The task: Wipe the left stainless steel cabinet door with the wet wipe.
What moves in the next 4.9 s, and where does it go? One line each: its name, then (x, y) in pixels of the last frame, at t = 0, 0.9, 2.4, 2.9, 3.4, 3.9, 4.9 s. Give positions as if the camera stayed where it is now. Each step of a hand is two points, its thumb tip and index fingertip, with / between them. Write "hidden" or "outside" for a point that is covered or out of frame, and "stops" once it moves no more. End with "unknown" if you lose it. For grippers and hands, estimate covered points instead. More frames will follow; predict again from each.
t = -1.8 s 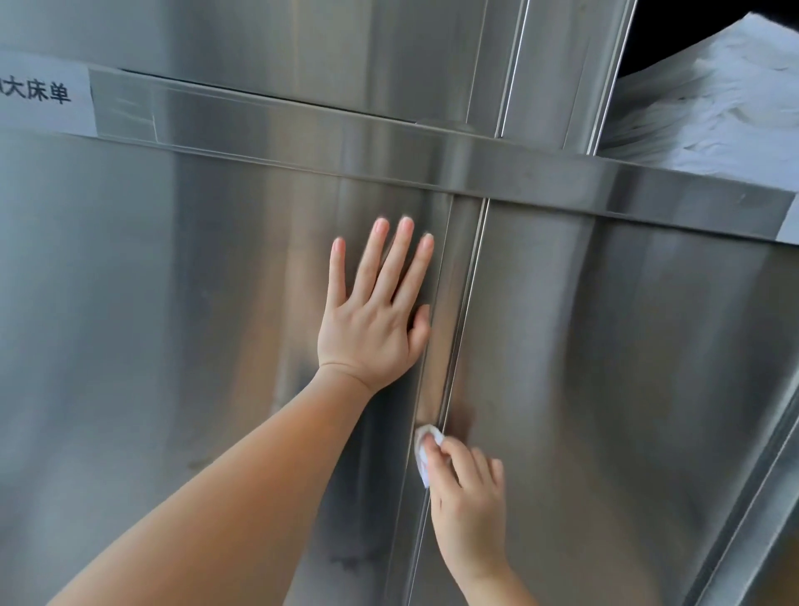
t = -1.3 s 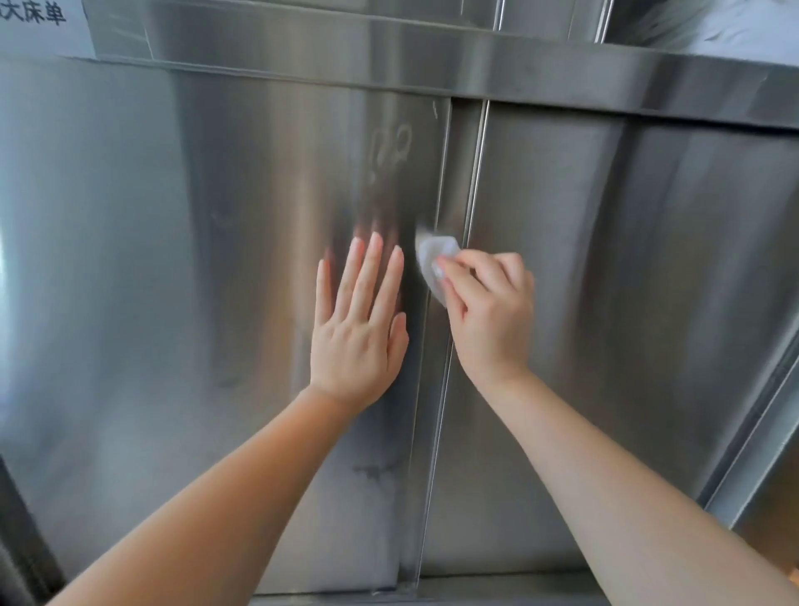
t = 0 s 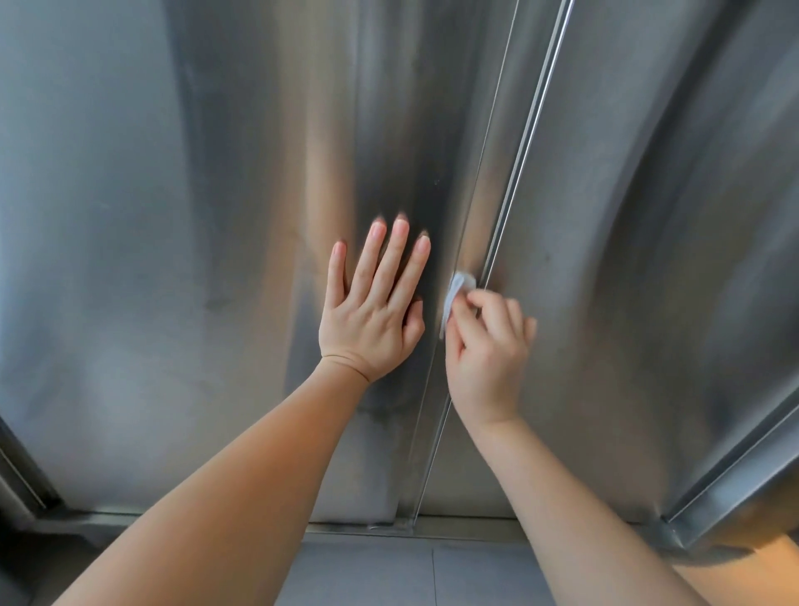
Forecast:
white wet wipe: (457, 297) (466, 301) (434, 390) (444, 351) (434, 390) (427, 417) (426, 445)
left hand: (413, 291)/(418, 232) (412, 293)/(418, 232) (408, 386)/(405, 349) stops
right hand: (466, 306)/(458, 299) (480, 306)/(477, 290) (444, 392)/(435, 393) (453, 359)/(444, 354) (438, 399)/(432, 395) (435, 425)/(431, 426) (433, 454)/(435, 453)

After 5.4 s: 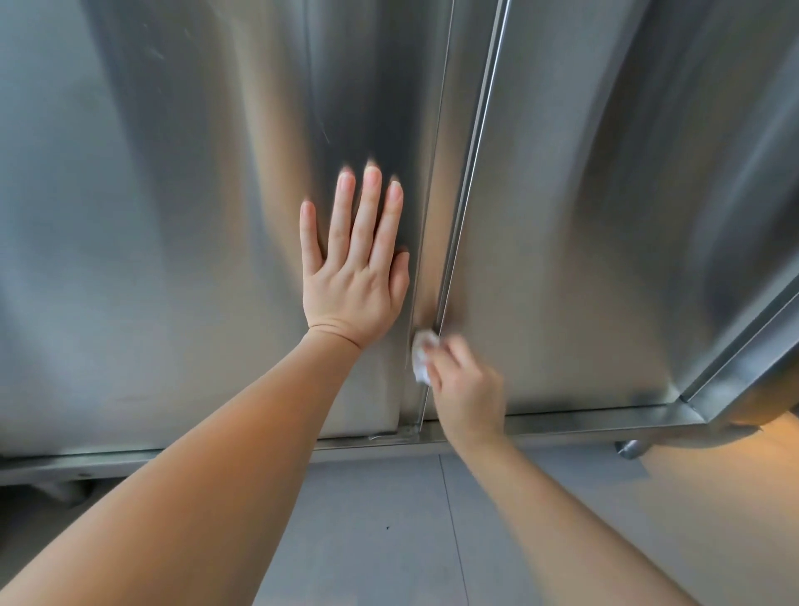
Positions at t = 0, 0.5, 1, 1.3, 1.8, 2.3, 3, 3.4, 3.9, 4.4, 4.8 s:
white wet wipe: (424, 354) (417, 322) (416, 363) (408, 405) (403, 418) (413, 419) (421, 364) (425, 346) (420, 383) (416, 312) hidden
left hand: (392, 241)/(385, 177) (383, 350)/(379, 302) (379, 355)/(374, 319) (379, 354)/(373, 316) (378, 354)/(372, 315) (379, 354)/(372, 315) (381, 355)/(373, 317) (381, 356)/(375, 319) (373, 356)/(369, 311) (348, 246)/(342, 236) unknown
right hand: (433, 370)/(435, 360) (432, 326)/(427, 316) (427, 369)/(415, 364) (410, 423)/(407, 417) (411, 426)/(409, 411) (427, 445)/(420, 419) (432, 374)/(429, 363) (439, 353)/(434, 342) (433, 382)/(427, 373) (444, 325)/(435, 294) unknown

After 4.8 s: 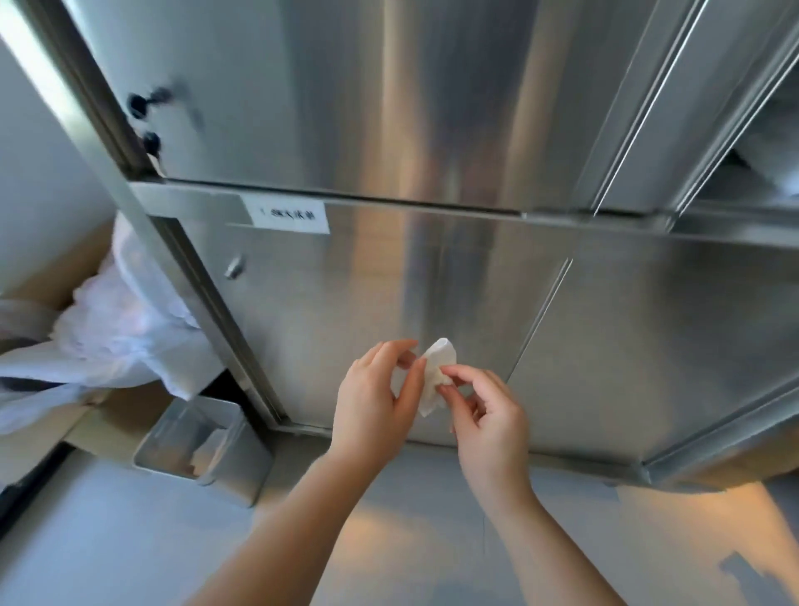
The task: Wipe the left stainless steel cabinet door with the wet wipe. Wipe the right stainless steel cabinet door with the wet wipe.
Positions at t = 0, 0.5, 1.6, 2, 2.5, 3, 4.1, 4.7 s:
white wet wipe: (436, 372) (352, 258) outside outside outside hidden hidden hidden
left hand: (418, 360)/(417, 344) (321, 232)/(328, 237) outside outside outside unknown
right hand: (442, 387)/(439, 372) (371, 289)/(378, 262) outside outside unknown

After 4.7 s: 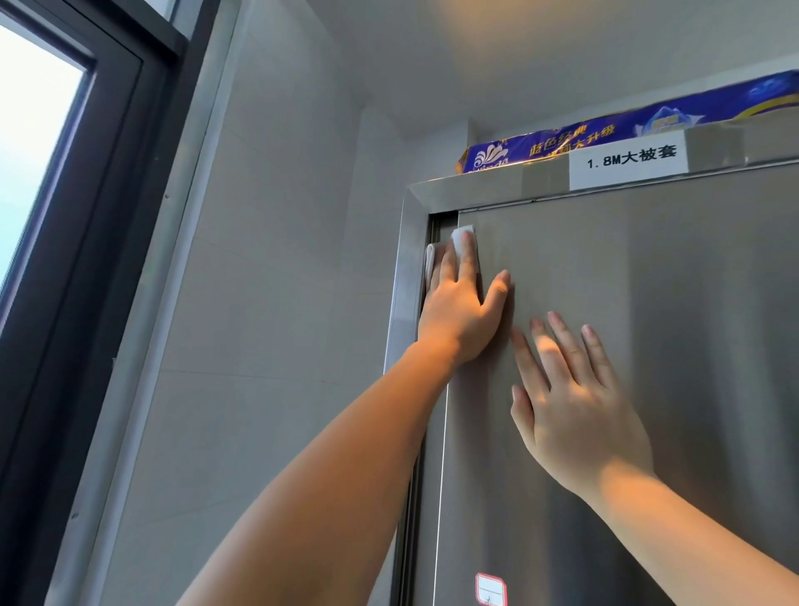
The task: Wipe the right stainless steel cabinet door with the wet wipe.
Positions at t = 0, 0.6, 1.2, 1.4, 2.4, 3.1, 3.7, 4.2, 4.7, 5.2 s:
white wet wipe: (451, 251) (452, 234) (452, 254) (453, 236) (440, 408) (446, 335) (440, 441) (444, 347) (449, 326) (452, 237)
left hand: (501, 273)/(465, 230) (505, 252)/(465, 210) (506, 283)/(467, 234) (505, 256)/(466, 212) (504, 457)/(453, 384) (496, 362)/(461, 311) (496, 483)/(452, 405) (497, 373)/(458, 317) (491, 350)/(464, 298) (494, 251)/(464, 214)
right hand: (523, 377)/(530, 329) (523, 381)/(532, 332) (522, 381)/(531, 332) (523, 381)/(531, 333) (535, 528)/(541, 457) (532, 524)/(538, 455) (527, 472)/(528, 414) (504, 352)/(522, 291) (503, 353)/(522, 289) (505, 351)/(523, 295)

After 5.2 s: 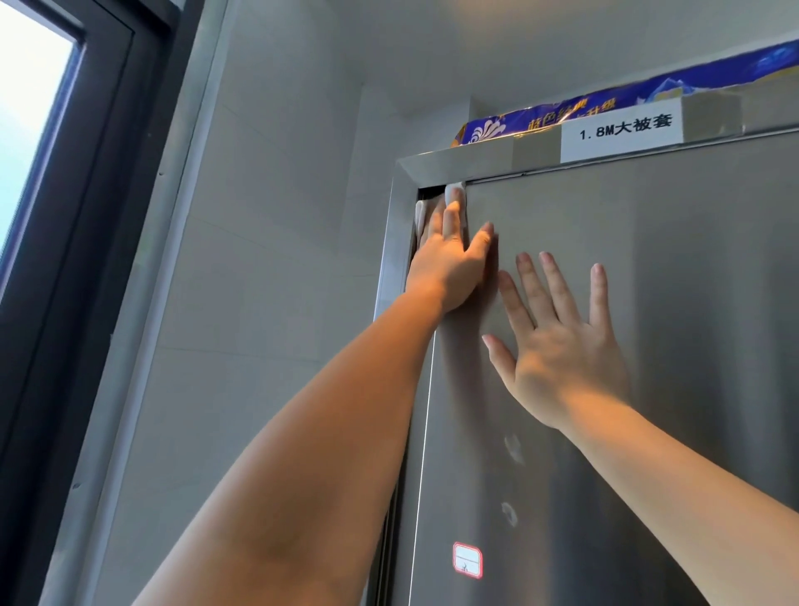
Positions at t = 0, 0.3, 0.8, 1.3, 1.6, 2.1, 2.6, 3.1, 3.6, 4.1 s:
white wet wipe: (441, 212) (442, 224) (435, 279) (424, 388) (416, 461) (423, 395) (420, 424) (416, 471) (412, 510) (412, 514)
left hand: (483, 227)/(454, 189) (487, 244)/(454, 203) (485, 305)/(450, 252) (476, 426)/(437, 358) (474, 518)/(432, 432) (477, 444)/(436, 375) (469, 467)/(435, 399) (469, 521)/(427, 448) (467, 562)/(424, 484) (473, 569)/(425, 488)
right hand: (489, 327)/(510, 271) (490, 328)/(512, 273) (487, 328)/(511, 267) (519, 386)/(523, 327) (507, 439)/(527, 373) stops

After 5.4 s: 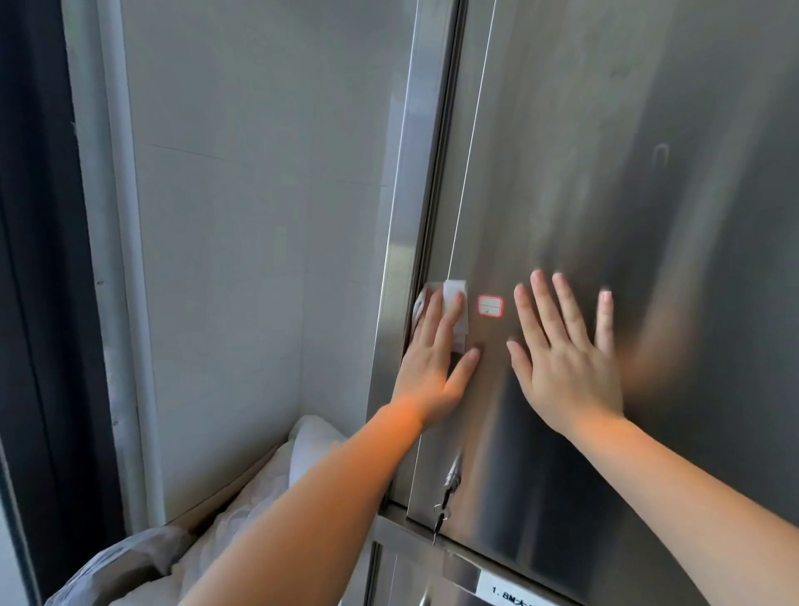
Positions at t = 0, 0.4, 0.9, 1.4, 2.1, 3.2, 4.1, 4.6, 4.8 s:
white wet wipe: (442, 312) (434, 354) (425, 409) (423, 429) (429, 407) (413, 449) (406, 483) (420, 411) (421, 415)
left hand: (475, 346)/(453, 293) (471, 385)/(447, 333) (459, 446)/(437, 393) (457, 458)/(432, 410) (463, 418)/(428, 378) (445, 445)/(415, 421) (435, 488)/(411, 452) (451, 424)/(424, 387) (458, 437)/(428, 393)

